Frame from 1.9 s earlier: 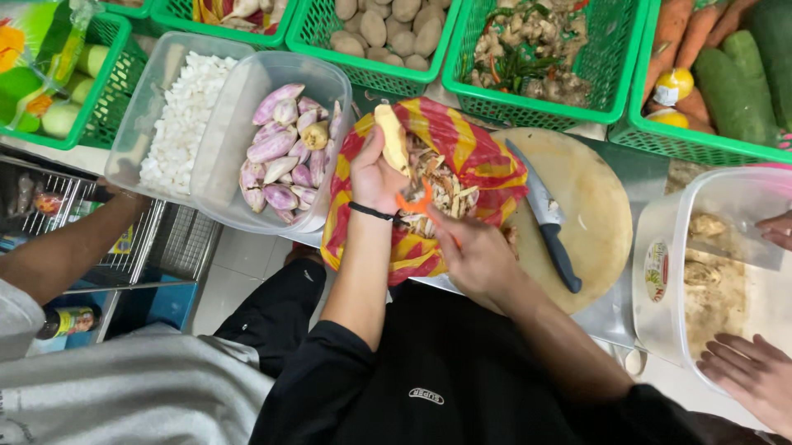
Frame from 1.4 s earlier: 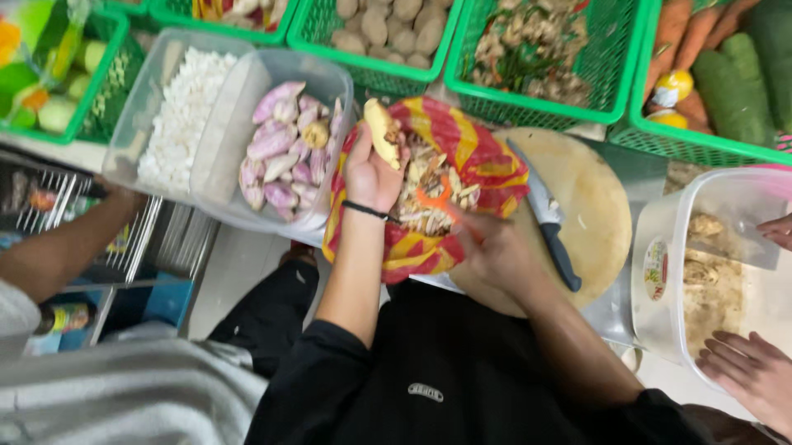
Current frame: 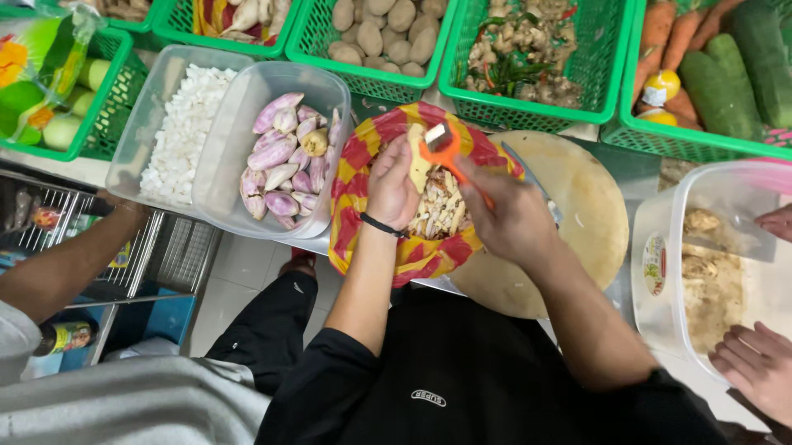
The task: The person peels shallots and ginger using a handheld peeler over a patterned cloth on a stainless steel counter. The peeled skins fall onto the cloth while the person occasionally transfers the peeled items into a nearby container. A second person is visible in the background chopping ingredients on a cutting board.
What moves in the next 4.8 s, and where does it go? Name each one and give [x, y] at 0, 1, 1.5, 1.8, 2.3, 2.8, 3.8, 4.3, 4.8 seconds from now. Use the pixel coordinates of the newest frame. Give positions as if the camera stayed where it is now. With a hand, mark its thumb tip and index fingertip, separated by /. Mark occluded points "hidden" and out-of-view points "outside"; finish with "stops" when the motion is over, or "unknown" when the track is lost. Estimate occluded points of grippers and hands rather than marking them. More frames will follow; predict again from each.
orange handheld peeler: [448, 157] [430, 190] [440, 222] [449, 210] [583, 284] [510, 225] [636, 322] [664, 345] [692, 372]
long yellow peeled root: [418, 155] [392, 148] [310, 98] [324, 116] stops
small brown root scrap: [512, 243] [512, 243] [512, 243] [512, 243] [489, 221] [462, 195] hidden hidden hidden
left hand: [403, 148]/[415, 133] [367, 140]/[385, 124] [305, 87]/[308, 84] [381, 101]/[370, 68] [533, 254]/[522, 233] [453, 191]/[460, 182] [742, 261]/[726, 259] [726, 273]/[729, 265] [755, 279]/[776, 268]
right hand: [465, 192]/[460, 161] [448, 220]/[441, 193] [452, 243]/[439, 218] [467, 245]/[463, 213] [595, 317]/[585, 298] [516, 251]/[518, 219] [631, 346]/[637, 329] [664, 372]/[671, 351] [685, 400]/[693, 380]

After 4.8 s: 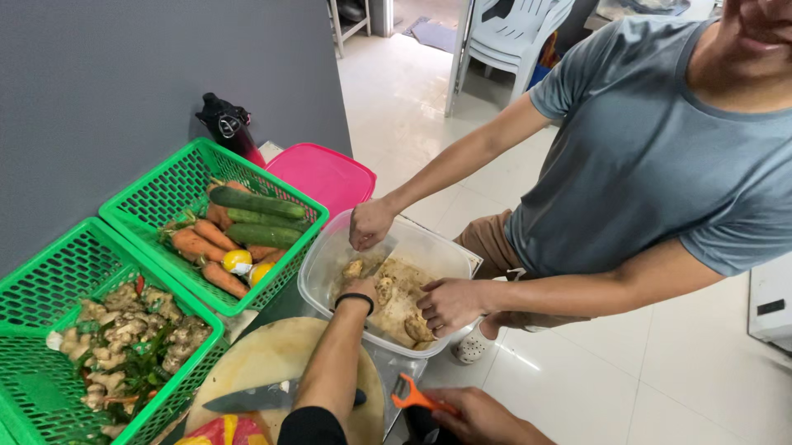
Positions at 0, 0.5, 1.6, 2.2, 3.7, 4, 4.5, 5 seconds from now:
orange handheld peeler: [416, 397] [349, 432] outside outside outside outside outside outside
plump purple-fleshed root: hidden [187, 419] outside outside outside outside outside outside
left hand: [375, 297]/[373, 281] [190, 430]/[166, 401] outside outside outside outside outside outside
right hand: [436, 415]/[424, 396] outside/[357, 422] outside outside outside outside outside outside

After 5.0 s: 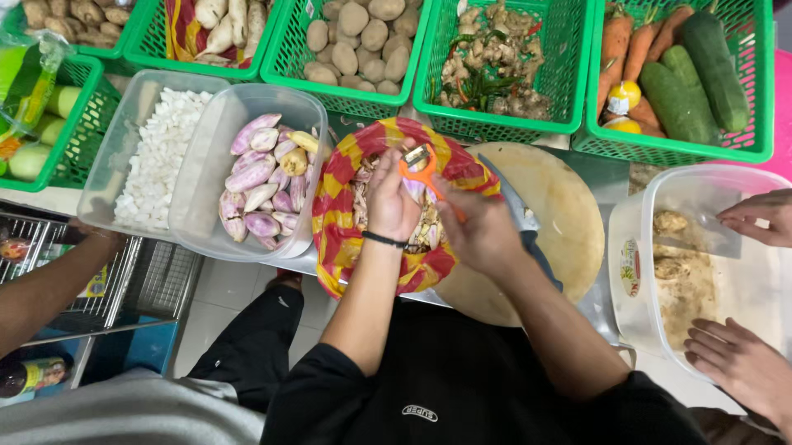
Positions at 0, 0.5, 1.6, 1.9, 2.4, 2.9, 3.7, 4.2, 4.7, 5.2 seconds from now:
orange handheld peeler: [426, 176] [422, 177] [416, 179] [413, 196] [425, 197] [430, 184] [430, 202] [432, 220] [442, 206] [415, 184]
plump purple-fleshed root: [413, 177] [406, 181] [400, 188] [399, 196] [419, 183] [415, 179] [416, 199] [400, 177] [392, 161] [400, 186]
left hand: [391, 151]/[405, 142] [385, 159]/[388, 150] [378, 164]/[382, 155] [379, 175]/[383, 169] [398, 168]/[400, 165] [392, 156]/[398, 151] [393, 160]/[397, 157] [361, 139]/[380, 156] [385, 155]/[382, 136] [393, 179]/[388, 158]
right hand: [439, 207]/[437, 181] [440, 210]/[435, 183] [435, 210]/[429, 182] [429, 227]/[421, 199] [440, 230]/[436, 203] [449, 218]/[447, 189] [447, 231]/[442, 204] [445, 243]/[440, 214] [449, 231]/[454, 199] [415, 210]/[423, 209]

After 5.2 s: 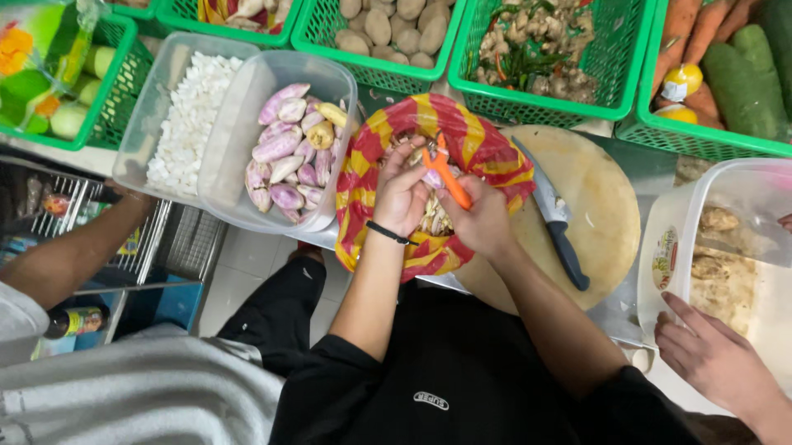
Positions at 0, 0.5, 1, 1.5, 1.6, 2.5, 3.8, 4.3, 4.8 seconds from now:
orange handheld peeler: [444, 171] [438, 174] [428, 217] [430, 219] [438, 206] [441, 211] [422, 206] [429, 204] [452, 191]
plump purple-fleshed root: [428, 172] [379, 168] [394, 154] [397, 148] [402, 154] [408, 146] [401, 153] [402, 149] [411, 146]
left hand: [422, 165]/[418, 142] [367, 149]/[380, 138] [377, 136]/[391, 121] [374, 136]/[392, 125] [380, 138]/[400, 127] [385, 131]/[409, 117] [376, 135]/[390, 131] [381, 126]/[388, 121] [389, 128]/[410, 126]
right hand: [443, 198]/[451, 198] [454, 202]/[451, 174] [443, 235]/[437, 212] [442, 243]/[437, 218] [452, 234]/[450, 207] [453, 231]/[447, 207] [439, 226]/[436, 199] [444, 225]/[438, 197] [463, 222]/[466, 194]

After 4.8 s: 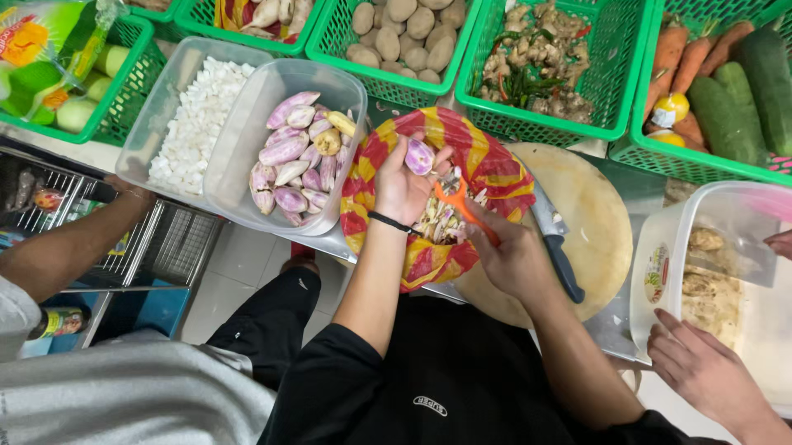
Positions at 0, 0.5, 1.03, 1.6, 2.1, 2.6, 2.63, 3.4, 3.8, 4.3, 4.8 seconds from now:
orange handheld peeler: [459, 200] [452, 196] [460, 188] [451, 176] [439, 182] [436, 204] [437, 197] [436, 204] [474, 179] [447, 174] [445, 189]
plump purple-fleshed root: [420, 157] [421, 150] [425, 168] [428, 151] [419, 147] [391, 153] [393, 152] [403, 157] [402, 163] [419, 160] [415, 162]
left hand: [399, 138]/[419, 138] [404, 138]/[417, 132] [413, 143]/[417, 144] [410, 138]/[425, 131] [402, 128]/[413, 122] [371, 131]/[389, 123] [374, 131]/[392, 124] [374, 128]/[393, 134] [374, 137]/[395, 146] [395, 139]/[408, 142] [388, 140]/[397, 141]
right hand: [469, 230]/[472, 204] [464, 226]/[462, 200] [471, 223]/[472, 198] [461, 207]/[461, 180] [448, 213]/[446, 186] [448, 219]/[446, 190] [450, 216]/[449, 187] [456, 228]/[451, 198] [485, 210]/[479, 194] [464, 210]/[462, 198] [453, 217]/[451, 191]

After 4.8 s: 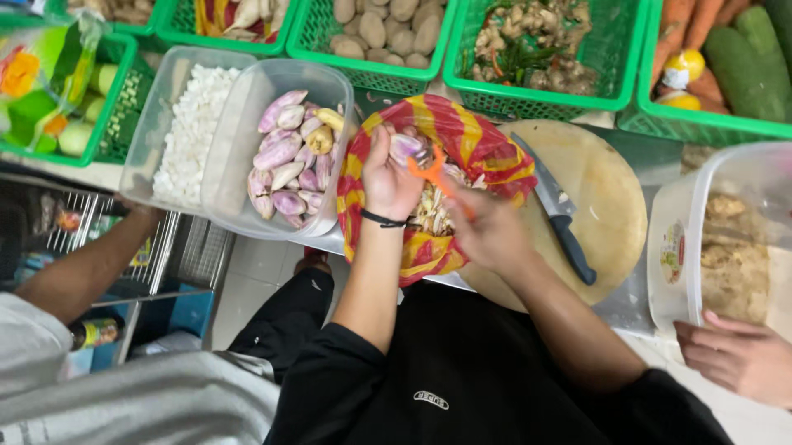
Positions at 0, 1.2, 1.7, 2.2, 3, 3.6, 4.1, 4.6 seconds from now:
orange handheld peeler: [436, 176] [654, 364] [674, 369] [593, 293] [466, 192] [444, 218] [433, 210] [457, 208]
small purple-fleshed root: [723, 208] [723, 208] [647, 187] [548, 160] [439, 186] [420, 155] [420, 175] [431, 174]
left hand: [375, 130]/[384, 129] [757, 280]/[782, 259] [746, 234]/[738, 219] [550, 159]/[552, 152] [422, 172]/[437, 169] [395, 147]/[407, 139] [400, 158]/[410, 145] [334, 187]/[342, 164]
right hand: [447, 205]/[442, 177] [654, 393]/[662, 371] [682, 400]/[682, 378] [610, 322]/[608, 294] [486, 222]/[481, 192] [463, 243]/[459, 220] [449, 238]/[443, 214] [547, 257]/[542, 245]

